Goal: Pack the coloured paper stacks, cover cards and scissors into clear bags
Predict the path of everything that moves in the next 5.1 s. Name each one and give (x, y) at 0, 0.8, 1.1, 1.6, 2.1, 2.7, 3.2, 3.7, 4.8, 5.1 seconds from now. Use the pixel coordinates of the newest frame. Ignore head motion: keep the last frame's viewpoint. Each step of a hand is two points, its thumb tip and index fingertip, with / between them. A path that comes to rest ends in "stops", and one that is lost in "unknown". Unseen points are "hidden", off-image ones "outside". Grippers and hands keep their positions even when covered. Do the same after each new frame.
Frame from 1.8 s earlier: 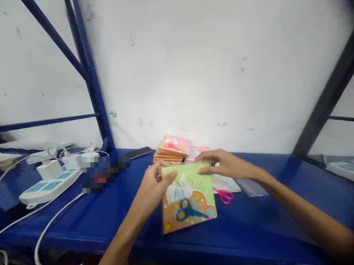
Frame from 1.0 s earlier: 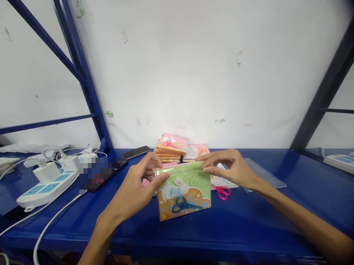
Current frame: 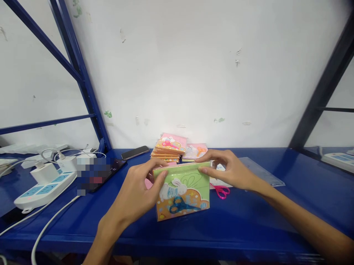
bagged green paper kit with blue scissors: (183, 191) (183, 191) (183, 190) (183, 130) (174, 141) (165, 139) stops
pink paper stack with car outline: (148, 184) (148, 184) (148, 184) (148, 184) (148, 184) (148, 184) (148, 184) (158, 179) (162, 178) (164, 176)
left hand: (167, 170)/(169, 169) (163, 173)/(169, 170) (164, 166)/(166, 157) (139, 156)/(142, 154) (143, 159)/(147, 162) (142, 159)/(147, 162) (151, 177)/(150, 169) (151, 165)/(150, 160) (153, 166)/(146, 155) (154, 176)/(150, 157)
right hand: (200, 168)/(195, 165) (201, 168)/(194, 161) (195, 184)/(190, 181) (186, 127)/(186, 133) (179, 143)/(182, 143) (170, 141)/(175, 142) (181, 143)/(189, 159) (174, 181)/(185, 186) stops

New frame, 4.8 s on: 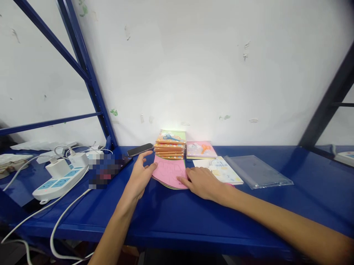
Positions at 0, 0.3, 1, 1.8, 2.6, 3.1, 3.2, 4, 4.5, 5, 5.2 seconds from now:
pink paper stack with car outline: (170, 173) (171, 172) (173, 166) (173, 166) (179, 166) (180, 163) (181, 163) (185, 168) (175, 161) (183, 162) (182, 162)
white cover card with yellow cartoon: (220, 170) (220, 170) (220, 170) (220, 172) (219, 171) (218, 162) (217, 162) (226, 169) (202, 162) (194, 164) (194, 165)
left hand: (159, 162)/(152, 151) (160, 172)/(156, 154) (159, 176)/(163, 154) (172, 167)/(167, 158) (174, 165)/(168, 155) (175, 162)/(168, 152) (176, 163)/(170, 154) (180, 166)/(174, 158) (173, 161)/(166, 151) (177, 164)/(169, 149) (177, 166)/(161, 148)
right hand: (179, 177)/(190, 182) (179, 177)/(189, 181) (183, 159)/(190, 152) (199, 150)/(200, 158) (209, 153)/(208, 155) (211, 151)/(213, 148) (210, 153)/(213, 150) (218, 164)/(223, 157) (213, 144)/(207, 135) (196, 166)/(190, 163) (195, 167)/(189, 163)

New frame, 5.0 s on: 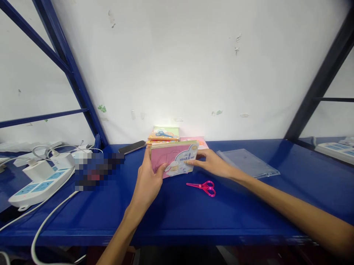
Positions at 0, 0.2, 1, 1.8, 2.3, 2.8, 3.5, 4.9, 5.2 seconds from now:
pink paper stack with car outline: (173, 159) (172, 159) (171, 160) (173, 162) (169, 161) (182, 167) (161, 155) (164, 164) (164, 163)
white cover card with yellow cartoon: (183, 161) (182, 162) (183, 162) (184, 163) (178, 162) (197, 165) (176, 150) (176, 164) (175, 164)
clear plastic bag: (248, 163) (248, 163) (248, 163) (248, 164) (240, 159) (226, 151) (220, 147) (215, 152) (215, 152)
left hand: (168, 161)/(160, 146) (169, 163)/(152, 146) (170, 164)/(157, 153) (168, 164)/(162, 153) (167, 159)/(159, 151) (181, 163)/(165, 145) (158, 153)/(145, 138) (161, 158)/(154, 145) (161, 159)/(153, 144)
right hand: (188, 163)/(182, 160) (187, 163)/(181, 160) (191, 157)/(187, 141) (234, 141)/(244, 143) unknown

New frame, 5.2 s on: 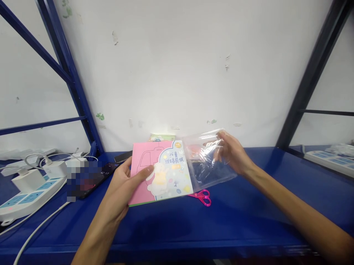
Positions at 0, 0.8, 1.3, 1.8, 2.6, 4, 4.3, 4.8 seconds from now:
pink paper stack with car outline: (160, 172) (160, 170) (175, 178) (186, 140) (159, 167) (165, 176) stops
white cover card with yellow cartoon: (171, 173) (171, 172) (184, 172) (181, 154) (159, 175) (165, 184) stops
pink scissors: (201, 197) (201, 197) (201, 197) (201, 197) (202, 195) (169, 155) (168, 150) (167, 159)
clear plastic bag: (209, 161) (197, 165) (188, 176) (184, 167) (160, 169) (165, 178) stops
left hand: (158, 168)/(150, 153) (159, 164)/(149, 151) (157, 180)/(177, 170) (166, 166)/(153, 147) (148, 158)/(141, 153) (159, 161)/(156, 156) (157, 159)/(156, 155) (155, 157)/(156, 154)
right hand: (217, 132)/(218, 141) (205, 144)/(204, 151) (194, 170)/(187, 161) (197, 158)/(193, 151) (206, 207)/(203, 195) (174, 154)/(178, 153) (172, 149)/(177, 151) (169, 161)/(173, 161)

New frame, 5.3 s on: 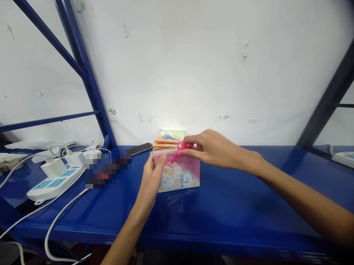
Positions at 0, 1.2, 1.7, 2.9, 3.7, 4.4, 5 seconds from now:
pink paper stack with car outline: (177, 171) (180, 170) (194, 202) (194, 206) (195, 207) (211, 222) (215, 198)
white cover card with yellow cartoon: (178, 177) (181, 178) (195, 210) (196, 214) (197, 215) (211, 231) (214, 207)
pink scissors: (181, 150) (177, 185) (188, 215) (188, 216) (187, 217) (204, 238) (209, 214)
clear plastic bag: (177, 172) (180, 171) (194, 203) (194, 207) (195, 209) (211, 224) (215, 200)
left hand: (167, 151)/(168, 148) (179, 161)/(171, 150) (177, 178)/(174, 181) (185, 184)/(192, 184) (185, 187)/(189, 183) (188, 194)/(193, 188) (154, 168)/(155, 162)
right hand: (181, 151)/(190, 155) (187, 157)/(183, 142) (198, 173)/(194, 176) (196, 175)/(196, 180) (198, 177)/(195, 182) unknown

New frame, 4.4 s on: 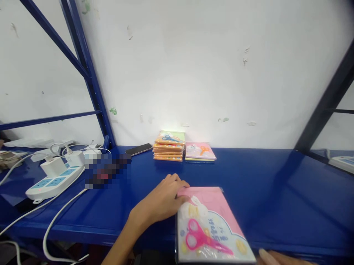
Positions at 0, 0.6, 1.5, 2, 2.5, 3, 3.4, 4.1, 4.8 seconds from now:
pink paper stack with car outline: (210, 223) (214, 200) (174, 135) stops
white cover card with yellow cartoon: (210, 232) (213, 208) (173, 135) stops
pink scissors: (203, 239) (208, 214) (171, 134) stops
clear plastic bag: (210, 225) (214, 201) (174, 135) stops
pink paper stack with rabbit cover card: (200, 151) (200, 151) (200, 151) (212, 150) (223, 173) (215, 184) (217, 185) (202, 175) (178, 165)
clear plastic bag: (200, 151) (200, 151) (200, 151) (212, 150) (222, 174) (212, 184) (213, 186) (199, 176) (229, 163)
orange scissors: (204, 149) (204, 149) (204, 149) (216, 148) (225, 160) (218, 171) (218, 172) (200, 164) (202, 174)
left hand: (188, 195)/(192, 189) (154, 169)/(155, 162) (164, 184)/(170, 177) (169, 186)/(174, 181) (195, 181)/(196, 161) (174, 174)/(180, 169) (187, 172)/(185, 174) (182, 167)/(176, 174) (165, 160)/(156, 163)

